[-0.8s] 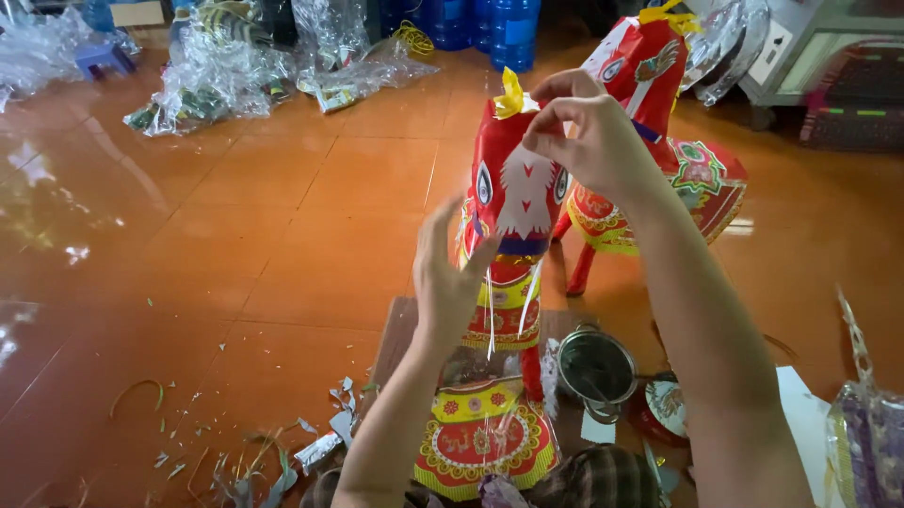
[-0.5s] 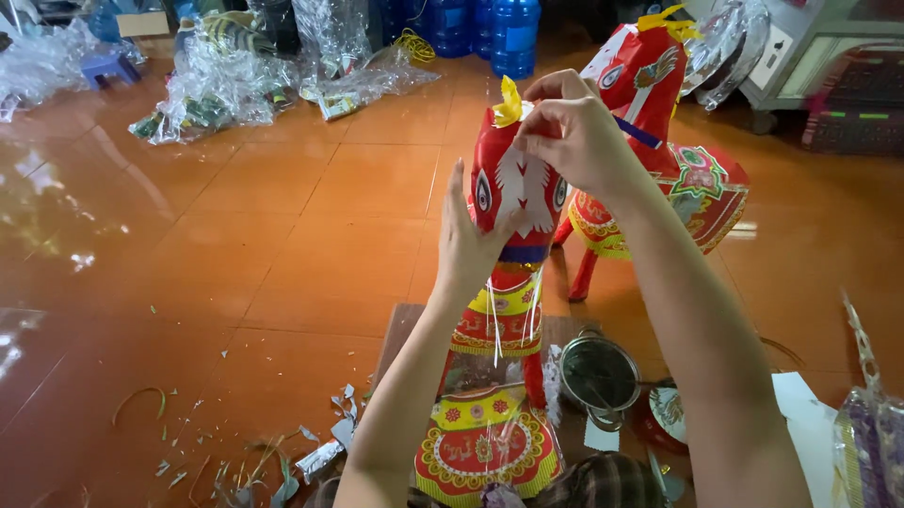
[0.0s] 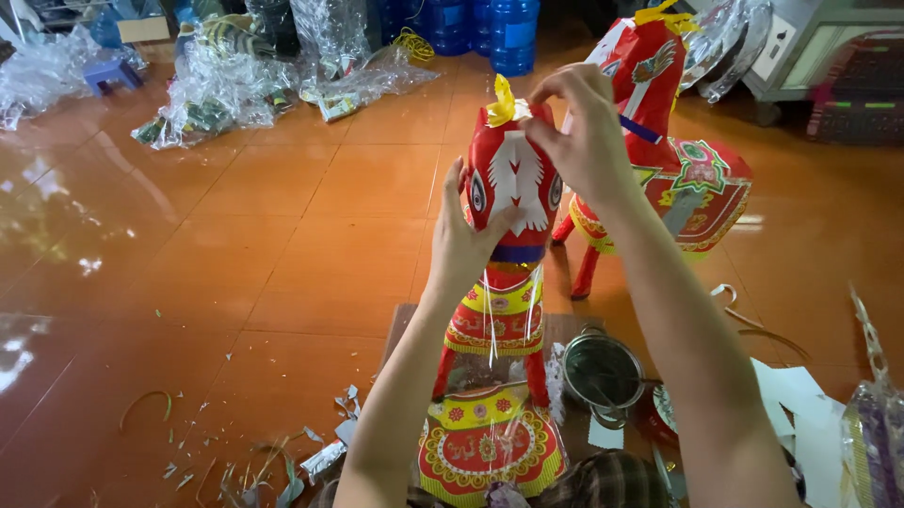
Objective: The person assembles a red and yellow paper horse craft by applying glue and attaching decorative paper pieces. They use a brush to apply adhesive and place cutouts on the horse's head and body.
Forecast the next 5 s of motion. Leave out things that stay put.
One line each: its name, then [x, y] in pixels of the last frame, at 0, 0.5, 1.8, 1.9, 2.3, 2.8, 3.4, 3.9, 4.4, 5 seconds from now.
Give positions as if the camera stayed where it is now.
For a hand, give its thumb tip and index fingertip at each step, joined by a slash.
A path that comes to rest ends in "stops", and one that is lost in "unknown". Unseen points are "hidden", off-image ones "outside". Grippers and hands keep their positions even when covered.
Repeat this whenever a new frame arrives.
left hand: [518, 213]/[460, 163] [506, 202]/[461, 162] [476, 247]/[486, 205] [478, 259]/[484, 218] [473, 263]/[474, 216] [460, 220]/[472, 183] [449, 221]/[469, 185] [420, 272]/[430, 235] [513, 436]/[513, 433] [530, 419]/[527, 425]
right hand: [526, 122]/[538, 107] [528, 199]/[577, 138] [548, 245]/[533, 192] [540, 263]/[534, 206] [544, 266]/[547, 209] [544, 217]/[539, 187] [551, 218]/[542, 189] [576, 254]/[570, 225] [507, 445]/[499, 431] [503, 441]/[504, 444]

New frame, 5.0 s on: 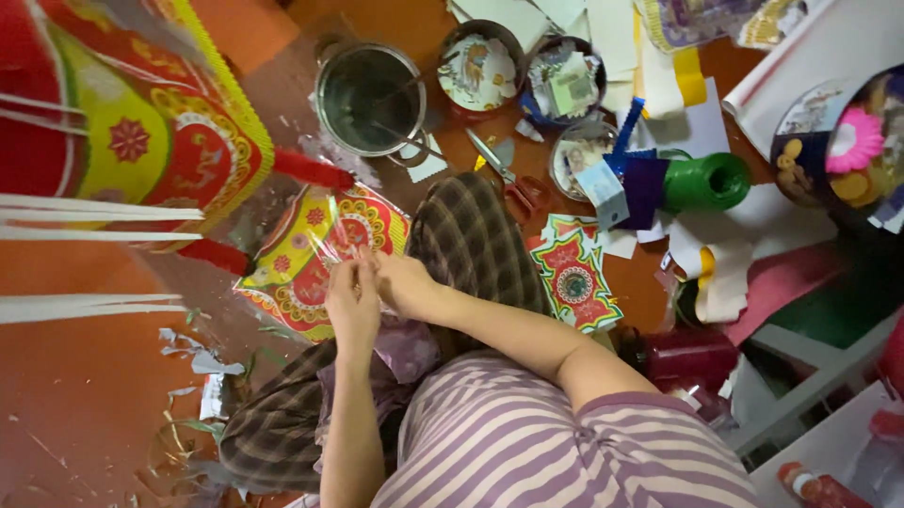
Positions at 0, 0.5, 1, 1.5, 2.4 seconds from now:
left hand: [367, 262]/[371, 267] [366, 267]/[373, 264] [352, 300]/[358, 292] [303, 304]/[303, 291] outside
right hand: [370, 279]/[374, 280] [413, 224]/[402, 204] [495, 209]/[488, 197] [506, 198]/[505, 193] unknown

